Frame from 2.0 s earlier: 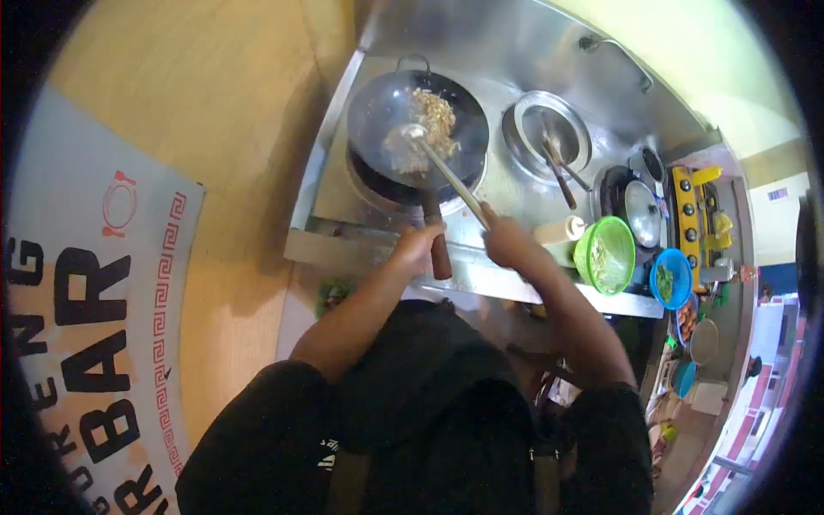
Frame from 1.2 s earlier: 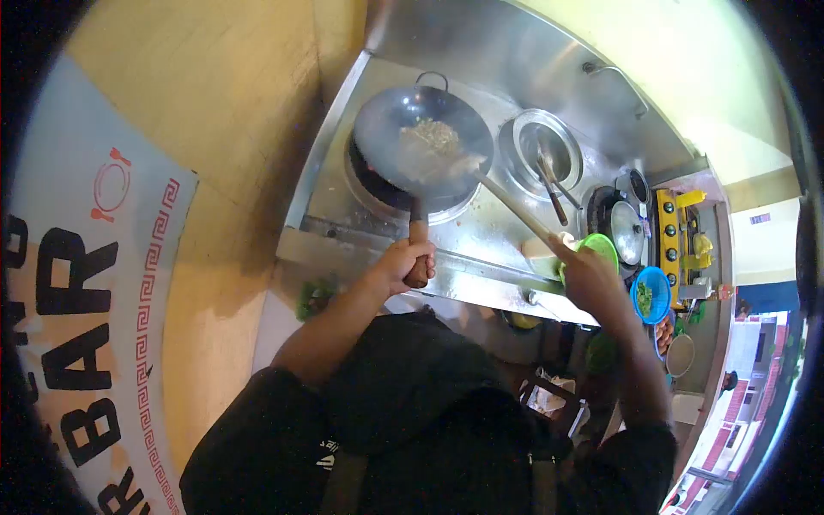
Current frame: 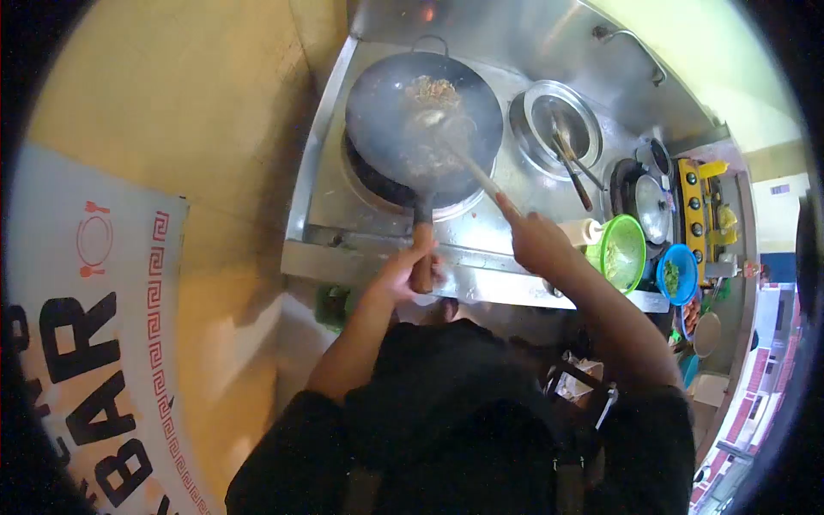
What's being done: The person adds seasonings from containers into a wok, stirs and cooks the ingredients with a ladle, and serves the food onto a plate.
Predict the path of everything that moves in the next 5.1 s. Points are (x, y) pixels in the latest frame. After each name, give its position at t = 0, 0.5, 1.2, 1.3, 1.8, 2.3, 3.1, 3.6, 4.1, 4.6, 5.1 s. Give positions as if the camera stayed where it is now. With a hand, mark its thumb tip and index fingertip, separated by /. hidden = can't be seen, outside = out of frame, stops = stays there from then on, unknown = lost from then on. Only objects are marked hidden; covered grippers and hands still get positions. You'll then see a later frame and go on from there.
black wok with wooden handle: (424, 124) (425, 131) (416, 125) (417, 124) (439, 147) (631, 250) (676, 443) (675, 441) (675, 432) (679, 425) (682, 424)
long steel ladle: (476, 173) (515, 183) (481, 173) (473, 147) (505, 175) (679, 348) (671, 473) (661, 472) (646, 478) (641, 474) (651, 475)
left hand: (434, 252)/(442, 259) (460, 252)/(456, 257) (448, 251)/(443, 252) (446, 250)/(443, 252) (453, 292)/(446, 298) (541, 413)/(540, 400) (632, 460)/(635, 452) (634, 469)/(638, 461) (634, 464)/(638, 457) stops
right hand: (525, 231)/(506, 191) (585, 251)/(567, 216) (516, 206)/(508, 193) (502, 192)/(497, 171) (545, 259)/(543, 219) (639, 418)/(661, 395) (630, 500)/(645, 495) (629, 496)/(642, 492) (618, 505)/(629, 499) (613, 504)/(626, 497) (626, 498)/(636, 494)

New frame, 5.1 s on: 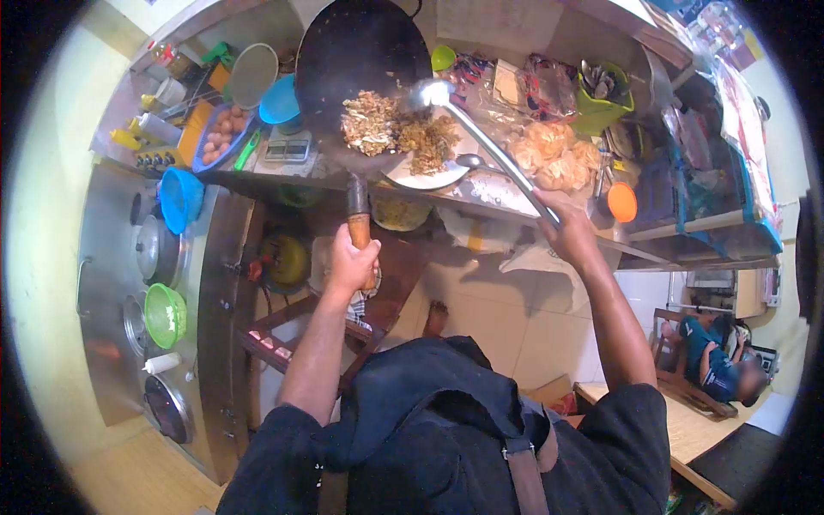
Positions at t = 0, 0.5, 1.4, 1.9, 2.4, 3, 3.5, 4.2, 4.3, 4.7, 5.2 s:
black wok with wooden handle: (363, 82) (369, 81) (366, 82) (384, 76) (376, 75) (370, 70) (362, 70) (349, 71) (353, 71) (371, 70) (333, 67)
long steel ladle: (487, 144) (444, 162) (474, 159) (482, 162) (492, 151) (437, 157) (457, 161) (418, 129) (439, 151) (451, 165) (514, 186)
left hand: (378, 237)/(366, 229) (382, 231)/(370, 223) (369, 231)/(356, 219) (369, 223)/(355, 209) (359, 227)/(345, 212) (368, 224)/(357, 214) (367, 230)/(354, 222) (360, 232)/(349, 226) (359, 236)/(348, 229) (351, 237)/(336, 222) (332, 246)/(316, 228)
right hand: (542, 217)/(540, 186) (528, 239)/(513, 208) (531, 234)/(525, 202) (539, 240)/(529, 206) (540, 239)/(535, 206) (519, 243)/(512, 208) (522, 239)/(509, 210) (497, 221)/(484, 185) (508, 225)/(492, 191) (533, 245)/(519, 209) (569, 273)/(565, 241)

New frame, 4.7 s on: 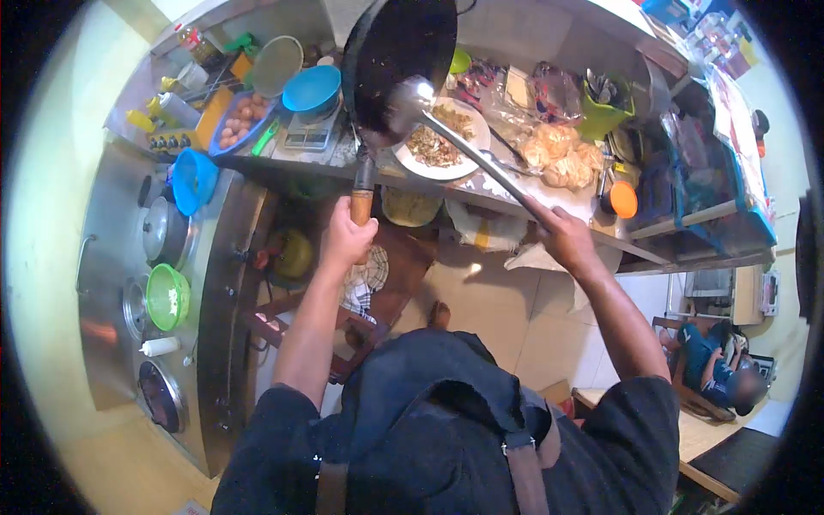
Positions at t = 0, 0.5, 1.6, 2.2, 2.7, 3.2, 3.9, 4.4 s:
black wok with wooden handle: (398, 64) (372, 54) (127, 406) (155, 399) (135, 396) stops
long steel ladle: (470, 152) (526, 174) (164, 386) (114, 367) (148, 378) (165, 363) (121, 341) (138, 345)
left hand: (370, 217)/(356, 203) (355, 219)/(340, 202) (149, 430)/(150, 429) (172, 422)/(178, 419) (150, 390)/(158, 381) (166, 382)/(170, 380) (131, 370)/(136, 362) (147, 391)/(147, 380)
right hand: (543, 229)/(531, 193) (576, 256)/(572, 225) (186, 410)/(188, 392) (140, 411)/(138, 384) (148, 403)/(151, 387) (225, 369)/(252, 357) (207, 343)/(210, 337) (195, 346)/(197, 344)

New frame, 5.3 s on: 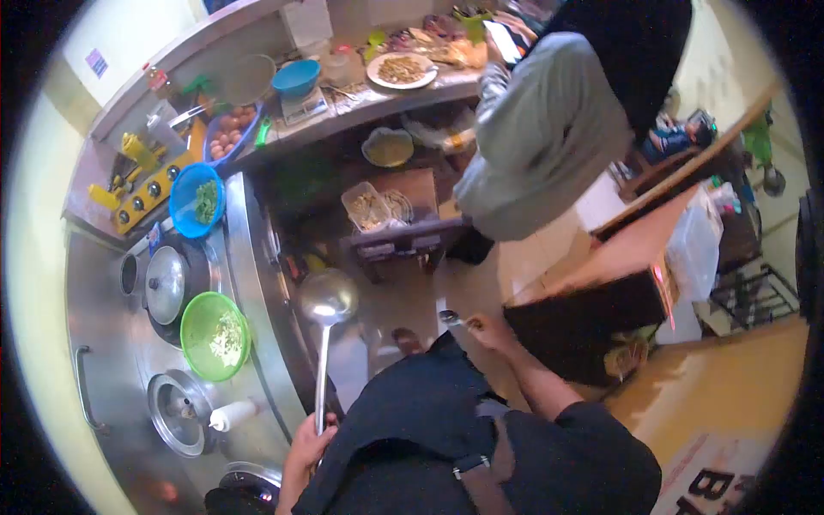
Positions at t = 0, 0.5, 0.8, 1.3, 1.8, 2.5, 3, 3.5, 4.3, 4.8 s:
long steel ladle: (322, 364) (480, 401) (585, 431) (664, 404) (693, 333) (736, 264) (743, 242) (745, 235) (750, 232) (750, 228)
small metal spoon: (457, 319) (572, 435) (625, 471) (707, 406) (715, 355) (750, 263) (747, 237) (754, 219) stops
left hand: (336, 421)/(330, 411) (450, 435)/(446, 426) (567, 450)/(557, 444) (658, 417)/(649, 411) (693, 339)/(686, 336) (735, 269)/(733, 271) (744, 249)/(742, 248) (747, 241)/(743, 239) (755, 243)/(752, 240) (756, 240)/(753, 238)
right hand: (468, 328)/(468, 324) (561, 436)/(563, 432) (609, 470)/(610, 468) (695, 411)/(696, 408) (702, 360)/(701, 359) (745, 270)/(745, 269) (742, 242)/(740, 241) (749, 222)/(747, 220) (747, 211)/(746, 210) (743, 216)/(742, 215)

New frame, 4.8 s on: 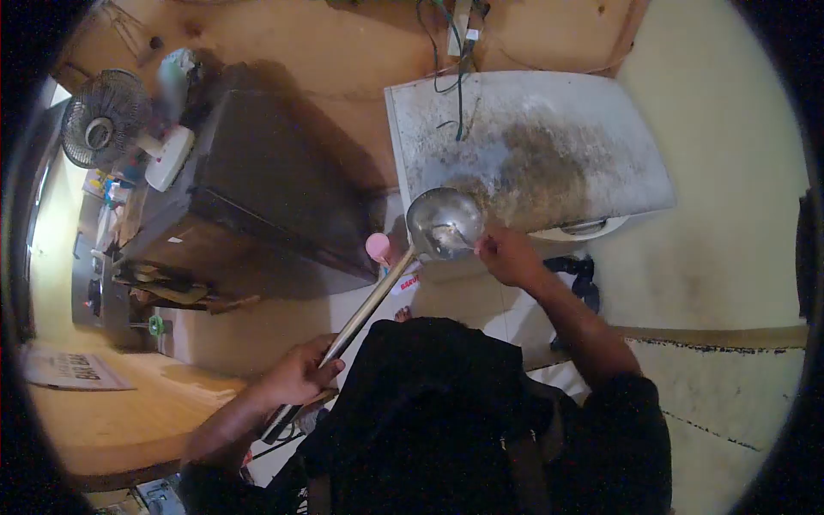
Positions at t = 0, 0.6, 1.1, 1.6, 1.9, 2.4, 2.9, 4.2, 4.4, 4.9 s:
long steel ladle: (375, 297) (369, 315) (321, 369) (308, 403) (286, 397) (209, 368) (126, 347) (88, 297) (86, 287) hidden
small metal spoon: (458, 236) (443, 223) (386, 283) (366, 304) (307, 302) (180, 338) (129, 307) (109, 274) stops
left hand: (342, 360)/(345, 342) (356, 385)/(357, 365) (337, 407)/(339, 406) (333, 410)/(336, 419) (304, 397)/(310, 402) (224, 370)/(231, 376) (135, 343)/(138, 348) (92, 304)/(94, 306) (90, 294)/(91, 296) (89, 253)/(86, 255)
right hand: (481, 245)/(484, 241) (488, 230)/(492, 228) (424, 313)/(421, 301) (374, 294)/(368, 294) (307, 299)/(308, 295) (172, 324)/(174, 324) (124, 306)/(127, 306) (106, 263)/(106, 263) (105, 262)/(105, 262) (129, 229)/(130, 228)

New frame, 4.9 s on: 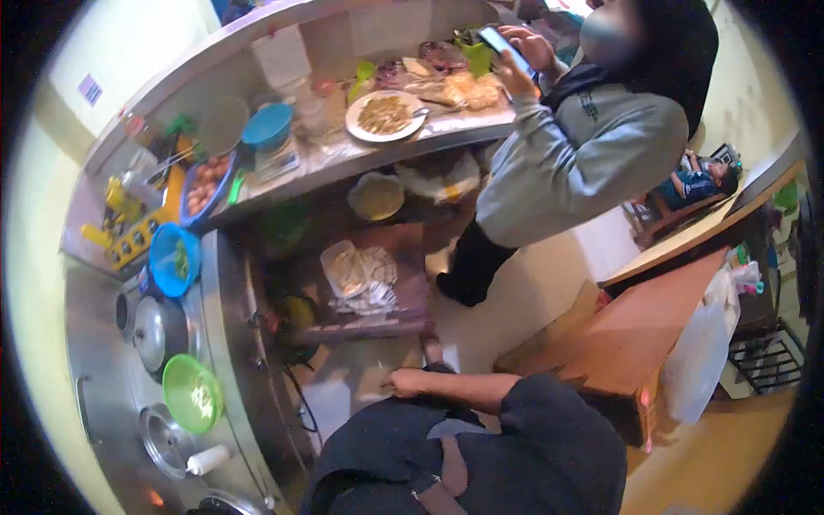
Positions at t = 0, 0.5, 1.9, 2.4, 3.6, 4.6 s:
left hand: (218, 491)/(204, 496) (354, 338)/(326, 308) (501, 333)/(501, 325) (383, 460)/(405, 424) (365, 499)/(371, 471) (364, 496)/(361, 476)
right hand: (390, 392)/(381, 385) (487, 345)/(486, 337) (350, 105)/(375, 73) (492, 353)/(494, 347) (492, 371)/(491, 363) (492, 381)/(495, 375)

